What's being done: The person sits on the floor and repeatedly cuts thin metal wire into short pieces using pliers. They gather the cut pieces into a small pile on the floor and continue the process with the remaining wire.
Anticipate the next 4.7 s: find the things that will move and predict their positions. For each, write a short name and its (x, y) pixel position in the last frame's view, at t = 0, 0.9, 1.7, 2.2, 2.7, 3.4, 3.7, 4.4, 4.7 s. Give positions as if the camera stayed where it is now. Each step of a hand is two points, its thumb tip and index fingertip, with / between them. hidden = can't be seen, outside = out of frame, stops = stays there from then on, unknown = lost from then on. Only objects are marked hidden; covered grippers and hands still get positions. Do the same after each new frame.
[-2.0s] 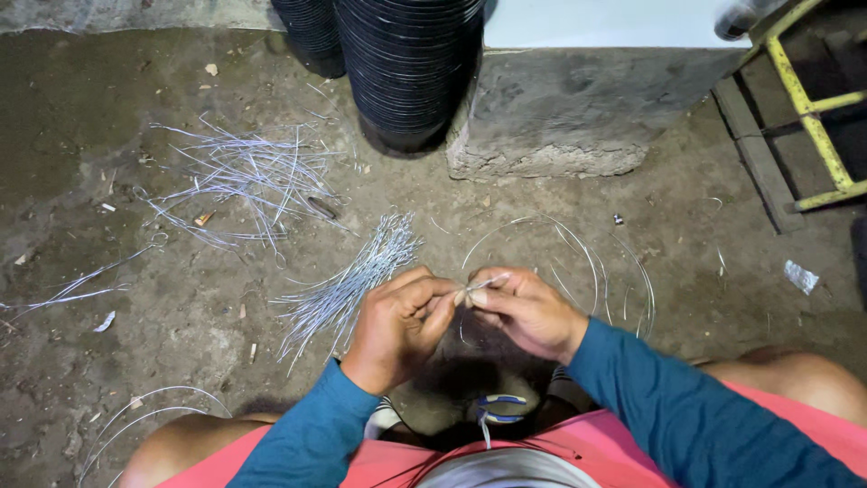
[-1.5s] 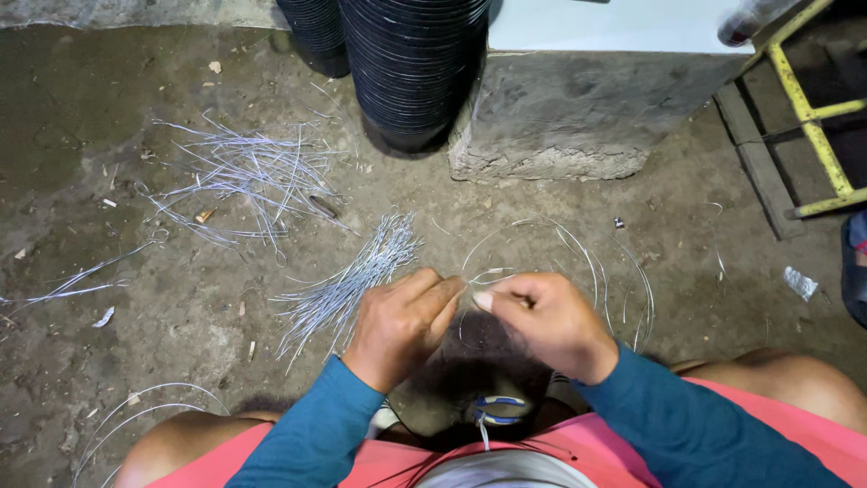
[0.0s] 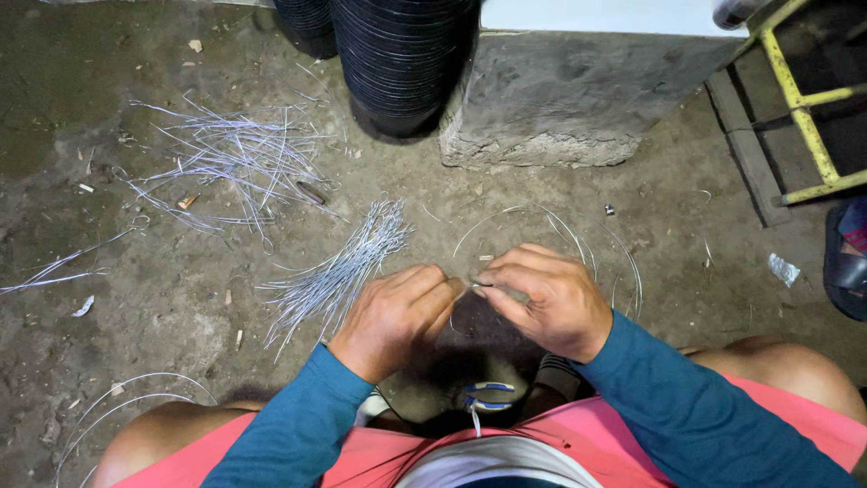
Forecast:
blue and white handled pliers: (488, 396) (488, 396) (488, 396) (488, 396) (488, 396) (488, 396) (474, 390) (434, 358) (438, 272)
twisted bunch of thin wire strands: (467, 283) (470, 296) (479, 303) (475, 304) (468, 299) (428, 277) (363, 216) (364, 171) (348, 156)
left hand: (447, 307)/(458, 288) (458, 305)/(459, 295) (451, 327)/(461, 311) (460, 320)/(458, 310) (442, 304)/(440, 295) (424, 276)/(434, 276) (407, 257)/(418, 264) (391, 248)/(407, 251) (382, 243)/(402, 248)
right hand: (484, 294)/(480, 277) (479, 308)/(482, 290) (494, 290)/(500, 315) (481, 300)/(486, 312) (506, 310)/(510, 311) (485, 290)/(466, 296) (501, 387)/(491, 365) (447, 368)/(444, 366) (456, 292)/(433, 285)

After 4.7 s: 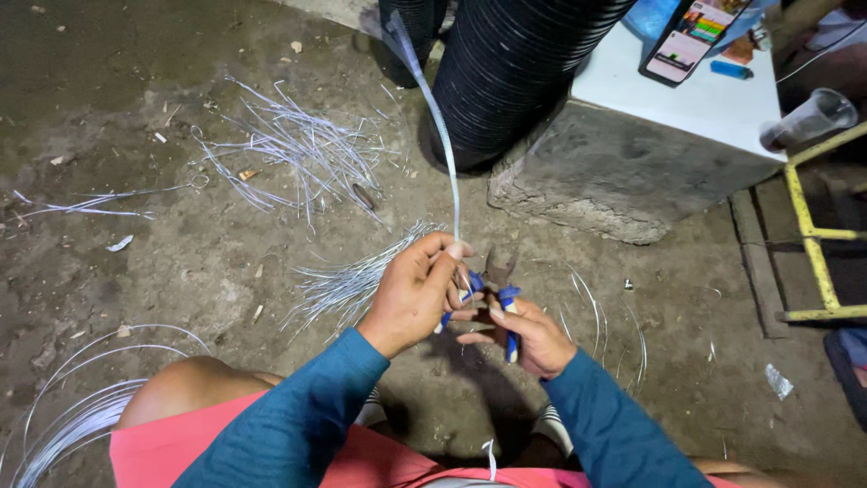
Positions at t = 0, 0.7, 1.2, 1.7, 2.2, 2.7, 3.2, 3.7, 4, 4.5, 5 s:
blue and white handled pliers: (493, 291) (596, 267) (619, 269) (580, 277) (524, 321) (526, 320) (529, 333) stops
twisted bunch of thin wire strands: (451, 169) (591, 226) (630, 237) (578, 235) (563, 228) (557, 243) (567, 257) (555, 253) (557, 250) (557, 242) (551, 240)
left hand: (458, 250)/(470, 261) (528, 311)/(528, 311) (516, 322)/(515, 299) (489, 293)/(495, 274) (480, 287)/(482, 274) (483, 296)/(486, 282) (490, 298)/(491, 312) (488, 299)/(487, 309) stops
right hand: (497, 316)/(474, 305) (552, 287)/(546, 277) (562, 281)/(573, 266) (553, 298)/(545, 284) (512, 345)/(514, 335) (515, 344)/(515, 327) (521, 357)/(525, 346) (510, 350)/(512, 338) stops

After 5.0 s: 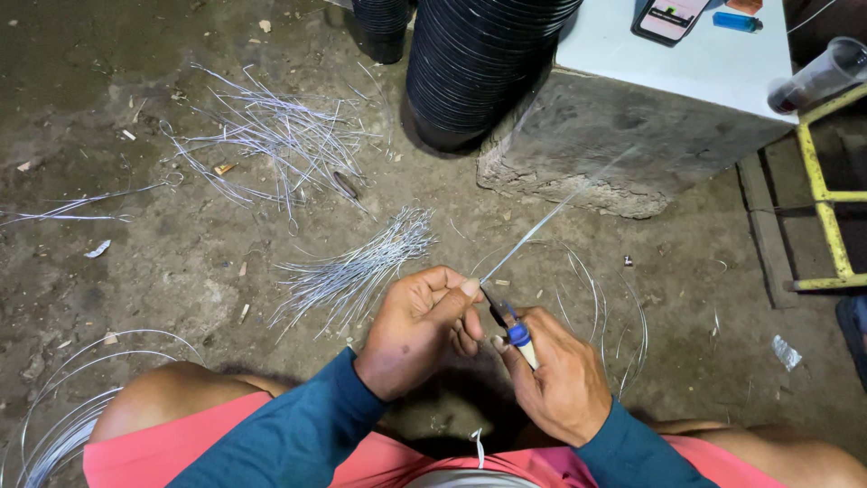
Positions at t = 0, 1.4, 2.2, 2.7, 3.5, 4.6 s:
blue and white handled pliers: (511, 327) (522, 320) (514, 328) (512, 328) (508, 328) (537, 301)
twisted bunch of thin wire strands: (542, 224) (552, 214) (555, 212) (560, 211) (557, 205) (456, 221)
left hand: (468, 287)/(480, 299) (481, 313)/(465, 282) (471, 307)/(464, 306) (473, 304)/(475, 298) (470, 299)/(475, 302) (482, 301)/(496, 302)
right hand: (502, 347)/(509, 327) (519, 340)/(519, 326) (504, 346)/(511, 333) (502, 350)/(503, 336) (498, 348)/(509, 342) (508, 333)/(508, 329)

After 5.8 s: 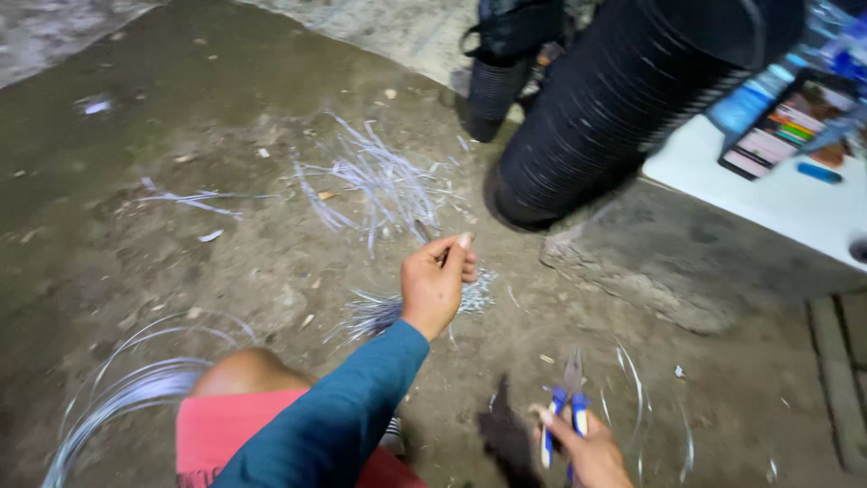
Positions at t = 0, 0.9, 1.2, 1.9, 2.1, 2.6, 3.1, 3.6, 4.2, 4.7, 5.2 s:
blue and white handled pliers: (568, 403) (692, 356) (701, 353) (660, 381) (659, 381) (654, 386) (664, 384) (659, 384) (656, 387) (655, 387) (643, 403)
twisted bunch of thin wire strands: (458, 247) (585, 360) (592, 358) (583, 341) (584, 340) (581, 336) (581, 338) (576, 336) (573, 337) (569, 338) (569, 356)
left hand: (467, 237)/(475, 242) (582, 374)/(581, 369) (581, 362)/(583, 365) (577, 346)/(576, 349) (577, 347)/(576, 349) (575, 344)/(575, 345) (576, 346)/(577, 346) (570, 344)/(569, 346) (568, 346)/(565, 350) (563, 349)/(561, 351) (568, 360)/(566, 363)
right hand: (548, 410)/(548, 411) (604, 362)/(629, 392) (614, 366)/(618, 374) (601, 396)/(610, 383) (603, 395)/(617, 402) (592, 401)/(599, 395) (605, 406)/(619, 403) (595, 400)/(606, 396) (591, 404)/(601, 391) (587, 405)/(602, 400) (581, 427)/(584, 443)

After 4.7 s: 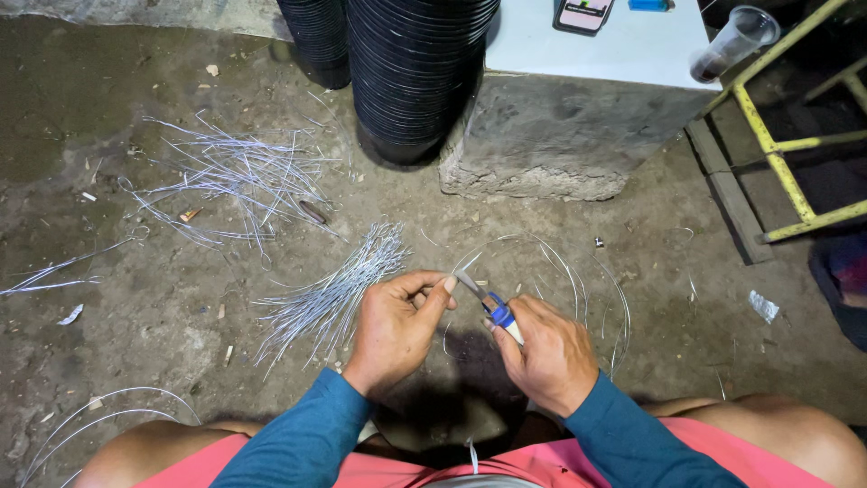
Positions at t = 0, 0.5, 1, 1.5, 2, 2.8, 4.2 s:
blue and white handled pliers: (494, 309) (502, 323) (492, 331) (483, 392) (452, 396) hidden (448, 399)
twisted bunch of thin wire strands: (454, 272) (457, 291) (424, 290) (160, 211) hidden hidden hidden
short hooked wire: hidden hidden hidden hidden hidden (373, 261) (389, 203)
long curved thin wire: (546, 244) (546, 244) (546, 244) (546, 244) (546, 244) (559, 260) (571, 222)
left hand: (449, 287)/(452, 288) (456, 296)/(459, 298) (422, 297)/(425, 288) (234, 193)/(231, 193) (329, 279)/(329, 263) (381, 278)/(373, 255) (391, 207)/(392, 203)
right hand: (491, 328)/(503, 316) (496, 348)/(506, 360) (495, 355)/(500, 352) (499, 410)/(508, 404) (463, 410)/(472, 400) (567, 328)/(567, 309) (595, 235)/(591, 232)

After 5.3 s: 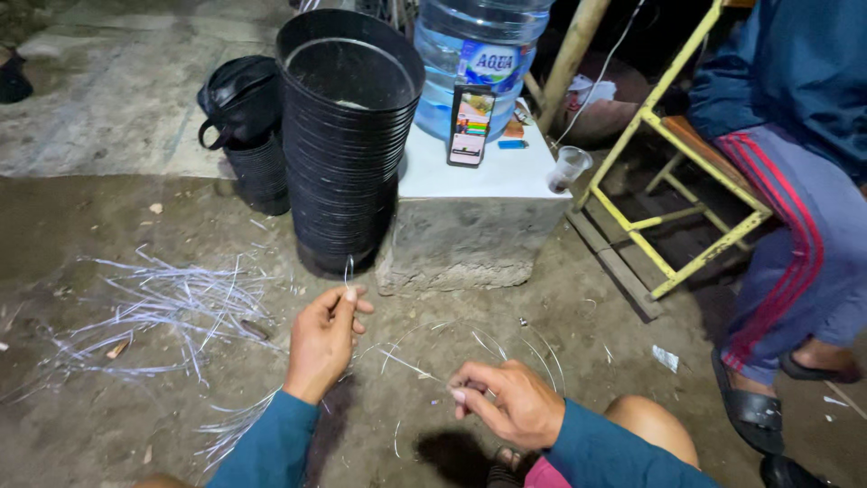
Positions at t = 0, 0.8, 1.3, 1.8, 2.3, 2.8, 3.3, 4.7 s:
short hooked wire: (348, 278) (392, 307) (315, 280) (311, 283) (322, 285) (400, 336) (384, 338) (404, 383)
long curved thin wire: (427, 375) (404, 348) (369, 297) (366, 308) (363, 314) (400, 325) (397, 335) (333, 358)
left hand: (352, 294)/(365, 292) (389, 307)/(390, 296) (316, 296)/(318, 290) (315, 298)/(327, 296) (330, 299)/(343, 303) (392, 358)/(403, 336) (380, 346)/(382, 342) (255, 320)/(205, 325)
right hand: (459, 394)/(456, 390) (409, 366)/(404, 369) (418, 350)/(414, 351) (430, 361)/(425, 363) (423, 366)/(419, 367) (430, 342)/(427, 334) (403, 359)/(414, 353) (415, 397)/(421, 393)

